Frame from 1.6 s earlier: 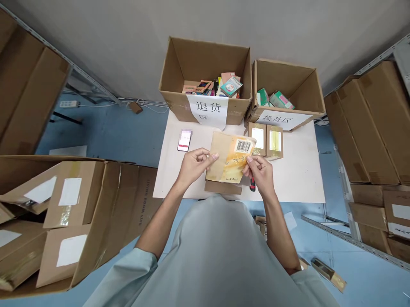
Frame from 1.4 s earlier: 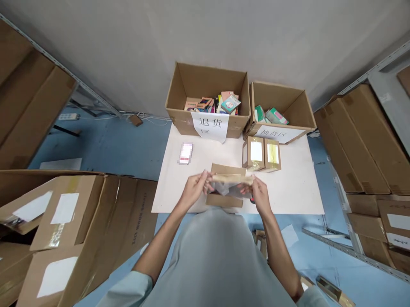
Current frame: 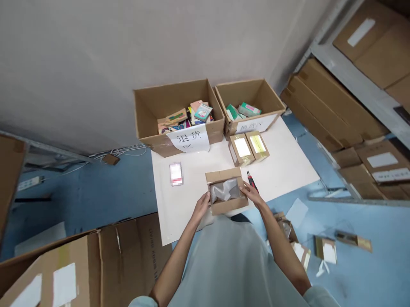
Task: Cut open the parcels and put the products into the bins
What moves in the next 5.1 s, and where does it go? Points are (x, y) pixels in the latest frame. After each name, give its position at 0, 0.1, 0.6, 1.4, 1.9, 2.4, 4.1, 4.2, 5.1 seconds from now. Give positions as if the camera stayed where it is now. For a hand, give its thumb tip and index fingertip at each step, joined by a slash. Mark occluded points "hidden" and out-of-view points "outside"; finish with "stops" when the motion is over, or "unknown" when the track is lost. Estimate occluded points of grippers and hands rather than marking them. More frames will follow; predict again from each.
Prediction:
open cardboard box with white wrapping: (226, 190) (231, 188) (313, 216) hidden hidden hidden hidden hidden hidden
taped cardboard parcel with white labels: (241, 149) (241, 149) (241, 149) (241, 149) (240, 149) (235, 158) (222, 194) (223, 194) (222, 190)
left hand: (210, 190)/(213, 192) (213, 189)/(214, 189) (296, 201)/(292, 196) (275, 184)/(273, 184) (244, 171)/(241, 170) (237, 176)/(234, 176) (214, 212)/(210, 206) (216, 213)/(211, 207) (206, 198)/(204, 196)
right hand: (239, 185)/(239, 182) (243, 188)/(243, 180) (326, 237)/(326, 230) (284, 181)/(281, 180) (241, 143)/(239, 136) (233, 155)/(237, 144) (237, 192)/(236, 191) (238, 195)/(235, 192) (236, 183)/(237, 184)

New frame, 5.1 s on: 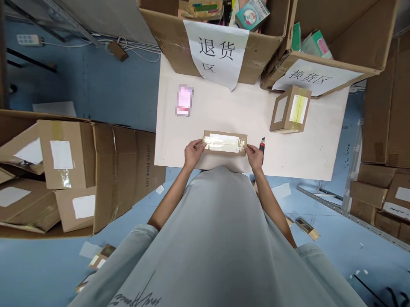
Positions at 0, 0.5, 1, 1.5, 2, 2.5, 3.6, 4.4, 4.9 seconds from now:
taped cardboard parcel with white labels: (225, 143) (232, 144) (241, 145) (223, 145) (215, 142) (226, 152) (222, 152) (231, 153) (226, 155)
taped cardboard parcel with white labels: (291, 110) (291, 110) (291, 110) (291, 110) (291, 110) (291, 110) (289, 111) (267, 105) (267, 105)
red and black utility knife: (262, 148) (262, 148) (262, 148) (262, 148) (262, 148) (262, 148) (262, 148) (262, 150) (254, 156)
left hand: (205, 144)/(204, 140) (214, 147)/(215, 145) (237, 157)/(239, 151) (200, 145)/(197, 144) (190, 145)/(189, 144) (204, 161)/(203, 158) (280, 133)/(279, 123) (218, 139)/(214, 130) (208, 154)/(207, 149)
right hand: (244, 144)/(244, 145) (254, 146)/(253, 148) (262, 149)/(259, 152) (243, 146)/(241, 148) (225, 146)/(225, 148) (246, 160)/(245, 162) (294, 126)/(292, 125) (257, 150)/(262, 145) (251, 153)/(253, 154)

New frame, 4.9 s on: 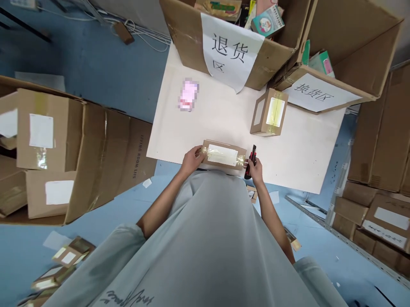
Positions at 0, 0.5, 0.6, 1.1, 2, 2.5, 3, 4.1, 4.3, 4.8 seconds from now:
taped cardboard parcel with white labels: (224, 156) (219, 150) (216, 149) (219, 150) (219, 148) (220, 149) (220, 149) (232, 155) (235, 156) (238, 161)
red and black utility knife: (251, 161) (244, 148) (232, 148) (206, 151) (235, 156) (209, 151) (206, 150) (258, 165) (261, 167) (262, 174)
left hand: (205, 153)/(205, 147) (200, 149)/(201, 139) (200, 150)/(202, 141) (200, 150)/(204, 142) (200, 149)/(203, 141) (201, 149)/(202, 141) (201, 149)/(202, 141) (216, 149)/(214, 147) (218, 149)/(216, 147) (222, 153)/(219, 152)
right hand: (249, 158)/(250, 159) (244, 151)/(244, 149) (234, 150)/(235, 147) (209, 154)/(214, 150) (237, 156)/(233, 152) (215, 152)/(212, 148) (215, 151)/(211, 148) (259, 170)/(252, 167) (264, 171)/(257, 167) (268, 179)/(259, 174)

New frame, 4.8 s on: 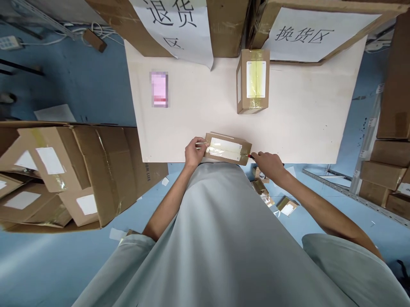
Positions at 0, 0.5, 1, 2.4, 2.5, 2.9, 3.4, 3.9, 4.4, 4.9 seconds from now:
taped cardboard parcel with white labels: (227, 148) (199, 140) (203, 141) (195, 142) (199, 142) (202, 139) (202, 141) (201, 142) (203, 145) (205, 146)
red and black utility knife: (254, 157) (228, 141) (234, 144) (226, 144) (228, 144) (226, 140) (195, 154) (192, 153) (191, 158) (193, 161)
left hand: (207, 144)/(204, 143) (207, 140)/(197, 126) (212, 142)/(204, 128) (181, 148)/(185, 133) (182, 147)/(187, 133) (192, 134)/(191, 127) (192, 138)/(192, 131) (191, 139)/(193, 133) (193, 143)/(195, 137) (195, 143)/(195, 138)
right hand: (263, 162)/(254, 157) (231, 144)/(226, 143) (240, 148)/(234, 146) (223, 142)/(220, 142) (226, 142)/(223, 141) (223, 140)/(223, 137) (194, 160)/(198, 147) (189, 157)/(196, 147) (194, 168)/(198, 160) (199, 175)/(200, 166)

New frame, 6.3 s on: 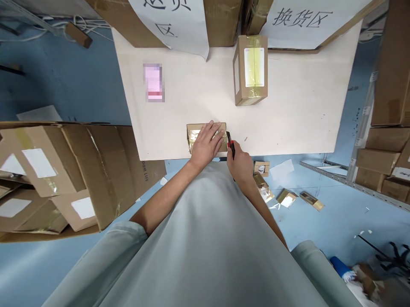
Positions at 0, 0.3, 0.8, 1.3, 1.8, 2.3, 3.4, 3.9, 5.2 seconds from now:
taped cardboard parcel with white labels: (207, 138) (207, 139) (207, 137) (209, 138) (207, 136) (188, 140) (213, 133) (212, 132) (217, 134)
red and black utility knife: (231, 144) (229, 142) (228, 142) (228, 146) (226, 148) (233, 142) (213, 139) (202, 135) (252, 133)
left hand: (224, 139)/(227, 131) (222, 141)/(227, 131) (220, 142)/(227, 131) (219, 141)/(227, 136) (218, 140)/(225, 133) (188, 147)/(192, 135) (195, 140)/(195, 130) (195, 140)/(195, 129) (199, 138)/(196, 130)
right hand: (230, 149)/(231, 144) (229, 148)/(232, 142) (229, 150)/(232, 141) (229, 156)/(230, 150) (229, 158)/(229, 154) (230, 140)/(231, 143) (212, 142)/(213, 136) (205, 137)/(204, 134) (260, 134)/(251, 133)

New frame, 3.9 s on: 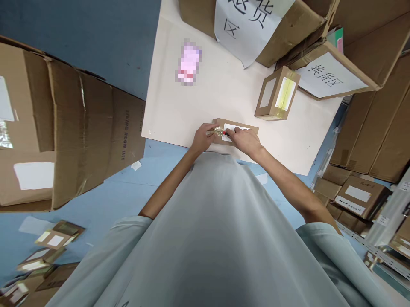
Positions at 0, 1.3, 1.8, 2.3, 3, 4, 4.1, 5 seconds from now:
red and black utility knife: (228, 133) (264, 145) (257, 143) (253, 143) (257, 138) (226, 144) (226, 144) (220, 140)
left hand: (216, 135)/(219, 125) (222, 135)/(218, 126) (222, 133)/(218, 125) (210, 129)/(203, 121) (223, 136)/(224, 125) (228, 127)/(228, 124) (228, 127)/(228, 124) (223, 125)/(227, 123)
right hand: (232, 136)/(228, 132) (272, 147)/(263, 144) (257, 144)/(253, 143) (256, 140)/(249, 142) (256, 137)/(250, 137) (225, 146)/(225, 143) (224, 145)/(225, 142) (222, 148)/(222, 148)

